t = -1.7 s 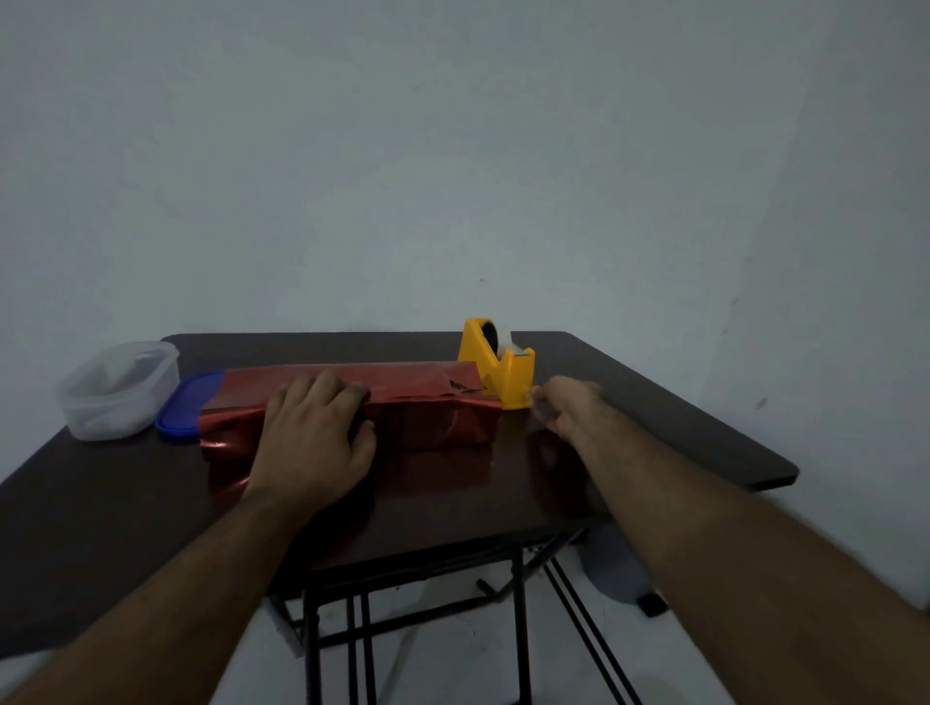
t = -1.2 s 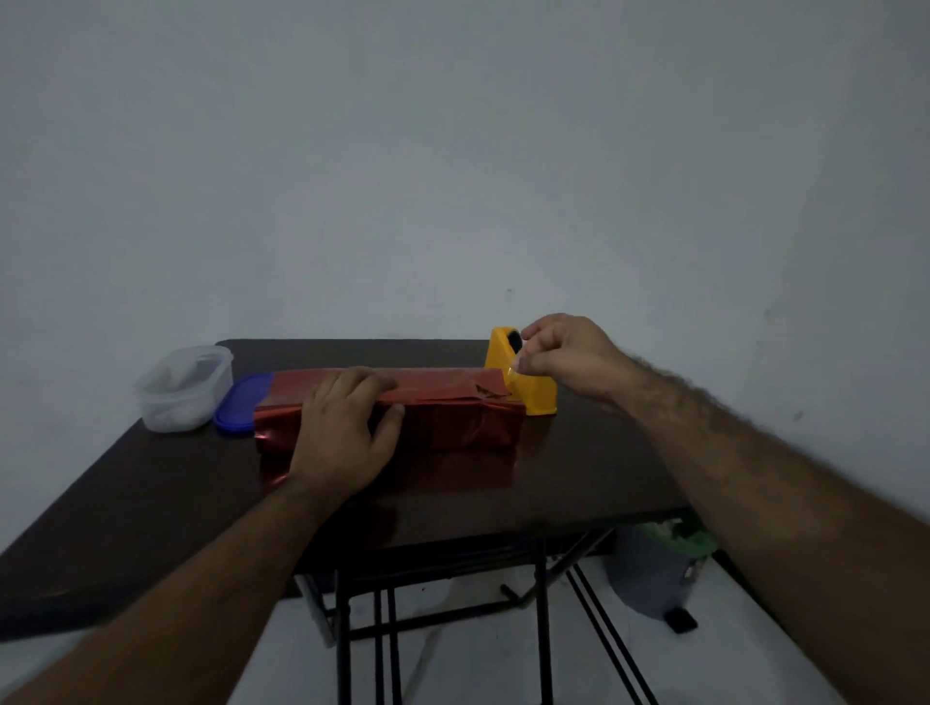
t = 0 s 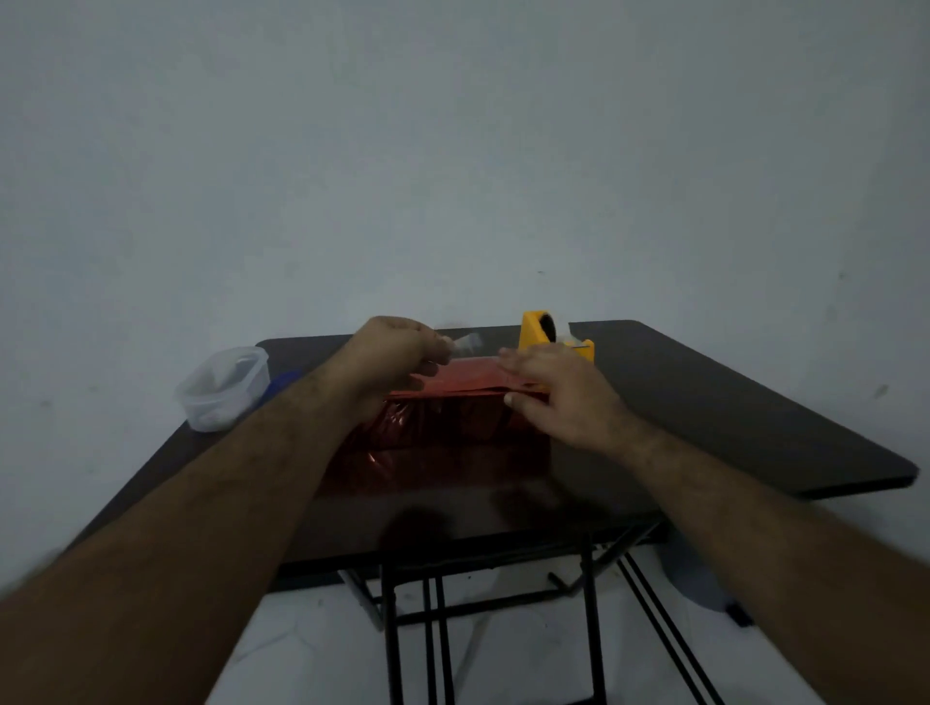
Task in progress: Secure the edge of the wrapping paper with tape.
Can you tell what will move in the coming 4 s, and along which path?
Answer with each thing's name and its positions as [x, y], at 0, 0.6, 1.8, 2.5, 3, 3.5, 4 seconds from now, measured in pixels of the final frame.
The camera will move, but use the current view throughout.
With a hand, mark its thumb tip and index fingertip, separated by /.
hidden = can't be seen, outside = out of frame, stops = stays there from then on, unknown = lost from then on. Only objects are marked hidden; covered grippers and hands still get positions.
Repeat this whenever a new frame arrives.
box wrapped in red foil paper: [443, 403] [445, 405] [450, 408] [447, 409] [450, 411] [449, 405] [419, 397]
piece of clear tape: [466, 345] [487, 360] [492, 383] [478, 389] hidden hidden hidden
left hand: [446, 349]/[447, 354] [469, 367]/[469, 363] [475, 385]/[476, 386] [452, 392]/[447, 387] [501, 393]/[498, 382] [474, 366]/[472, 356] [567, 323]/[548, 336]
right hand: [510, 398]/[502, 361] [509, 406]/[512, 383] [511, 411]/[509, 382] [515, 411]/[511, 383] [520, 409]/[512, 380] [517, 409]/[514, 376] [580, 369]/[596, 354]

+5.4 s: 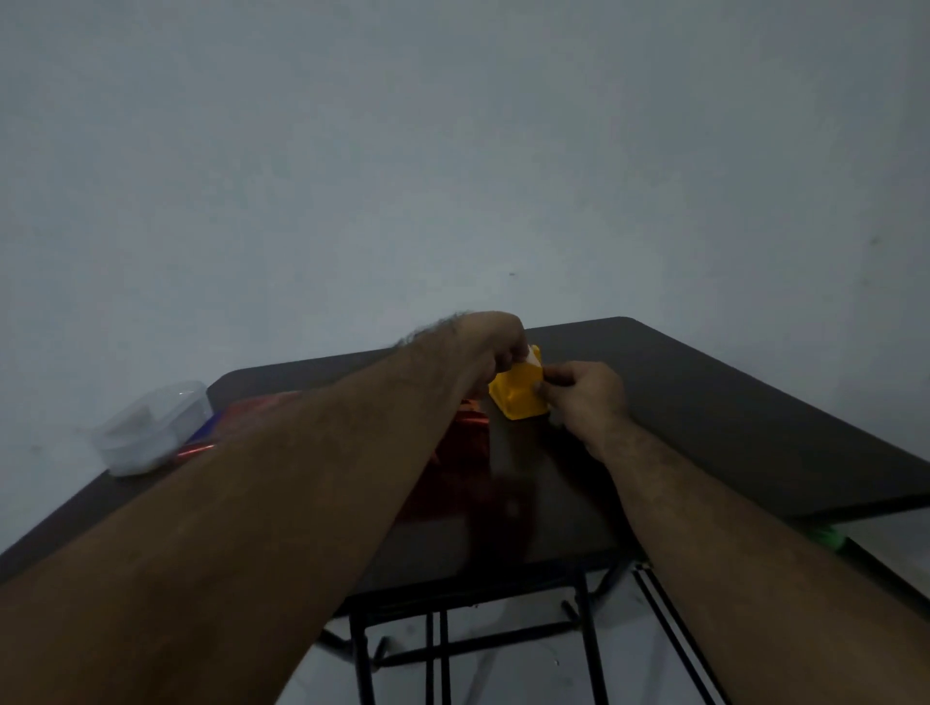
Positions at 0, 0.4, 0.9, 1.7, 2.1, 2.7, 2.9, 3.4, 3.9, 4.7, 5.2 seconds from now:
box wrapped in red foil paper: [455, 429] [455, 429] [455, 429] [455, 429] [455, 429] [368, 424] [369, 425] [375, 424] stops
piece of clear tape: hidden hidden [515, 327] [324, 310] [251, 358] [248, 388] [251, 404] [243, 413] [240, 420] [247, 438] [256, 438]
left hand: [516, 356]/[523, 364] [525, 401]/[518, 399] [508, 327]/[503, 338] [316, 322]/[329, 325] [224, 363]/[234, 385] [220, 466]/[225, 428] [215, 450]/[223, 427] stops
right hand: [535, 383]/[541, 367] [569, 393]/[547, 370] [551, 343]/[546, 348] [328, 334]/[326, 339] [274, 359]/[273, 365] [274, 385]/[274, 399] [261, 392]/[276, 405] [249, 395]/[262, 406] [245, 413]/[260, 413] [268, 437]/[274, 437] [273, 435]/[288, 439]

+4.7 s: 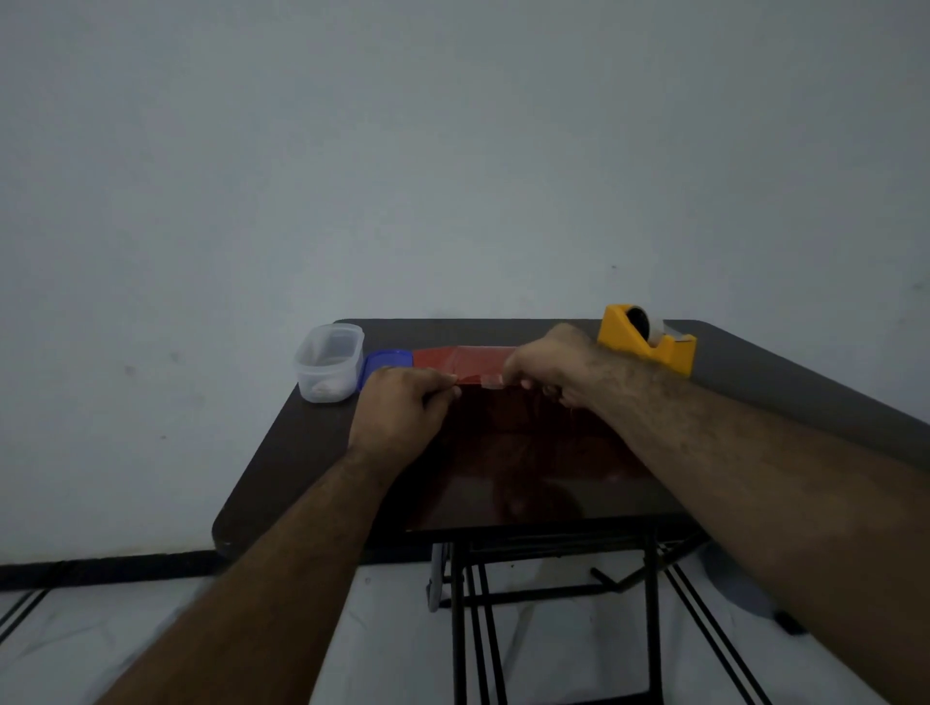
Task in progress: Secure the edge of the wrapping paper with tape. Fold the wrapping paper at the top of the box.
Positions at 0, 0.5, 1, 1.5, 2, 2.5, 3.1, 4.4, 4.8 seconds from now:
box wrapped in red foil paper: [500, 390] [500, 390] [500, 389] [495, 389] [499, 390] [498, 388] [500, 389] [531, 335] [543, 305]
left hand: [454, 382]/[454, 371] [453, 384]/[453, 371] [457, 385]/[456, 380] [455, 384]/[457, 375] [457, 385]/[457, 375] [455, 384]/[456, 373] [457, 387]/[457, 376] [515, 285]/[520, 286] [528, 191]/[506, 167]
right hand: [504, 382]/[522, 382] [504, 381]/[525, 386] [503, 362]/[505, 359] [489, 389]/[504, 381] [490, 371]/[500, 372] [520, 380]/[526, 377] [502, 384]/[491, 370] [515, 363]/[534, 290] [542, 292]/[557, 272]

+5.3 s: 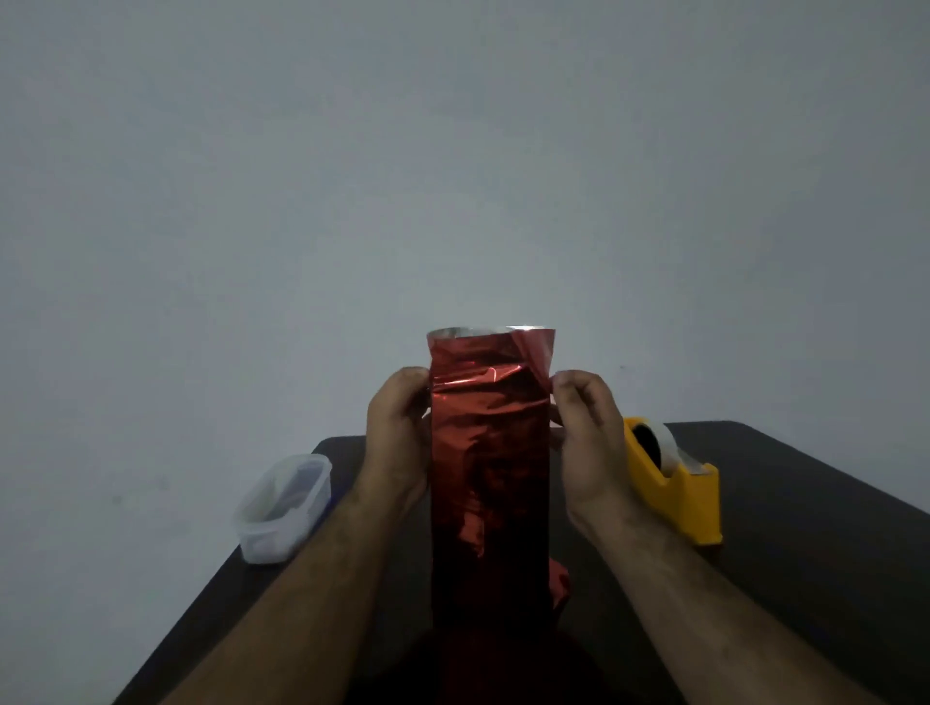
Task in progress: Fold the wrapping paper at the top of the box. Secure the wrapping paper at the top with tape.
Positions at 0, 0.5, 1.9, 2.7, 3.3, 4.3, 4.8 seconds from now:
piece of clear tape: hidden hidden hidden hidden hidden [712, 460] [630, 407]
left hand: [437, 372]/[445, 376] [439, 383]/[446, 385] [697, 491]/[691, 473] [695, 466]/[711, 465] [713, 489]/[696, 476] [692, 449]/[699, 452] [624, 410]/[612, 393]
right hand: [558, 377]/[547, 387] [508, 387]/[499, 389] [680, 505]/[709, 473] [685, 508]/[698, 485] [704, 514]/[702, 492] [728, 445]/[710, 440] [649, 387]/[645, 380]

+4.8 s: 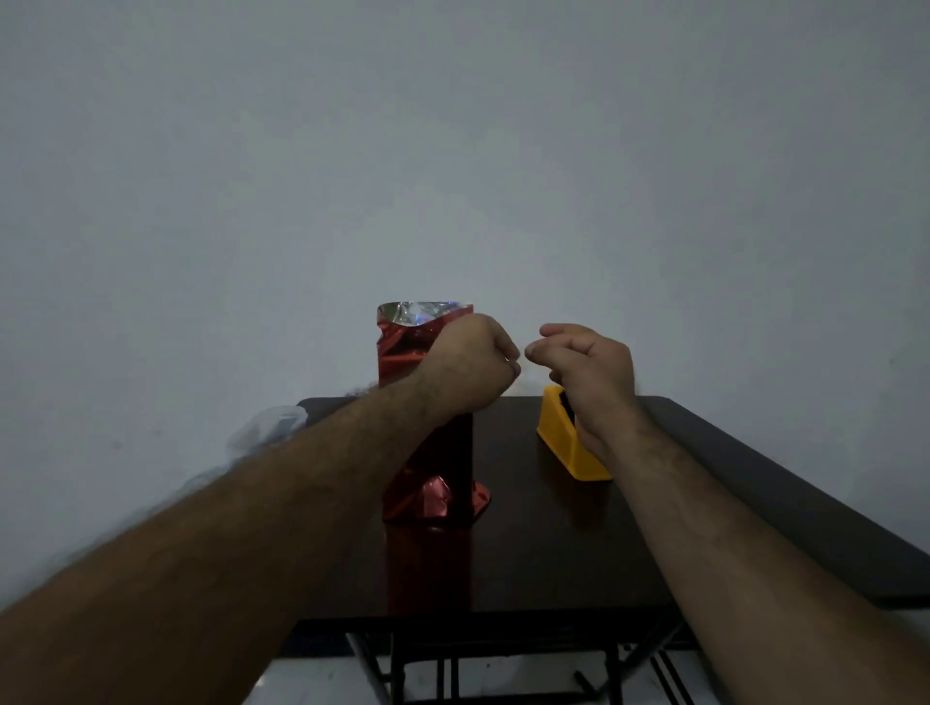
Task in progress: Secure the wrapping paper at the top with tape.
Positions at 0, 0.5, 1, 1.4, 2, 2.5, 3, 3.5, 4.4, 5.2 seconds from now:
box wrapped in red foil paper: [427, 426] [427, 426] [419, 428] [422, 423] [421, 427] [421, 430] [422, 428] [422, 429] [426, 402] [426, 402]
piece of clear tape: [520, 363] [391, 297] [391, 313] [429, 309] hidden hidden hidden hidden hidden hidden
left hand: [514, 365]/[510, 353] [381, 290]/[363, 246] [377, 308]/[358, 263] [410, 301]/[425, 265] [403, 340]/[428, 319] [411, 355]/[433, 344] [417, 358]/[420, 327] [415, 343]/[434, 351] [566, 344]/[569, 345] [587, 426]/[580, 416]
right hand: [534, 349]/[530, 344] [489, 342]/[487, 339] [424, 343]/[426, 347] [422, 352]/[431, 339] [421, 358]/[430, 343] [420, 359]/[427, 342] [422, 360]/[430, 341] [421, 359]/[430, 342] [579, 443]/[619, 417] [592, 448]/[599, 434]

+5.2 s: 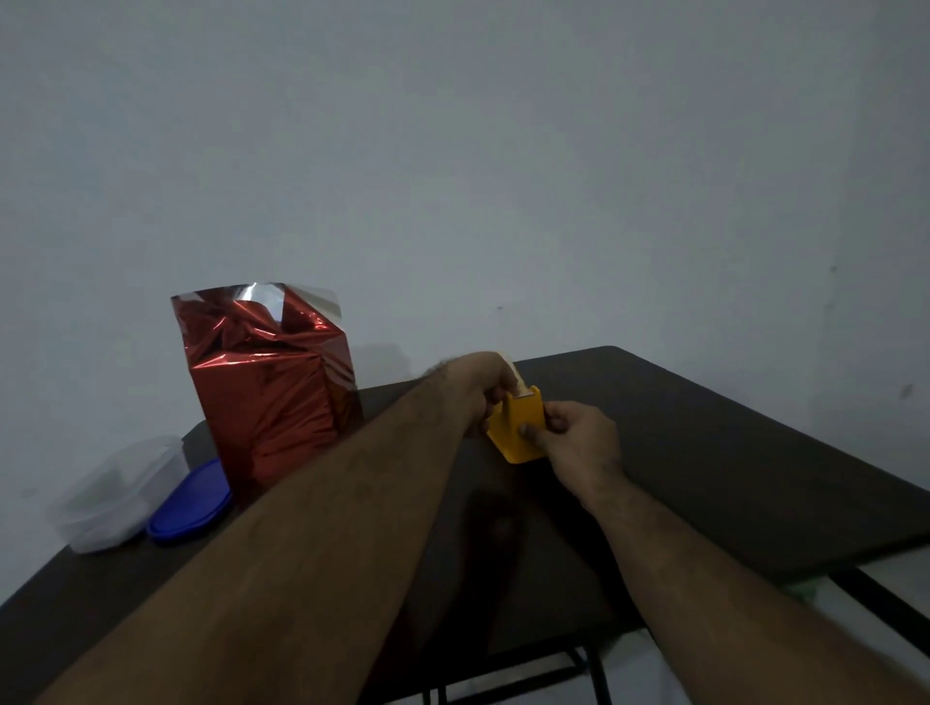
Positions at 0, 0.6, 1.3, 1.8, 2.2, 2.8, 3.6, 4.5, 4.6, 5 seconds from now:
box wrapped in red foil paper: [276, 395] [276, 395] [276, 395] [276, 395] [276, 395] [276, 395] [274, 434] [263, 445] [266, 449] [304, 437]
piece of clear tape: hidden hidden hidden hidden [484, 355] [337, 299] [210, 243] [189, 273] [181, 290] [328, 211]
left hand: [513, 399]/[500, 390] [512, 382]/[519, 382] [528, 415]/[524, 403] [538, 430]/[514, 427] [473, 362]/[477, 363] [341, 312]/[349, 307] [173, 353]/[159, 324] [215, 337]/[230, 342] [218, 337]/[236, 347] [207, 339]/[210, 328]
right hand: [523, 423]/[531, 405] [525, 423]/[540, 403] [539, 434]/[537, 416] [559, 430]/[546, 411] [540, 379]/[540, 371] [362, 327]/[357, 323] [215, 332]/[235, 247] [213, 336]/[208, 280] [202, 352]/[194, 292] [327, 283]/[344, 230]

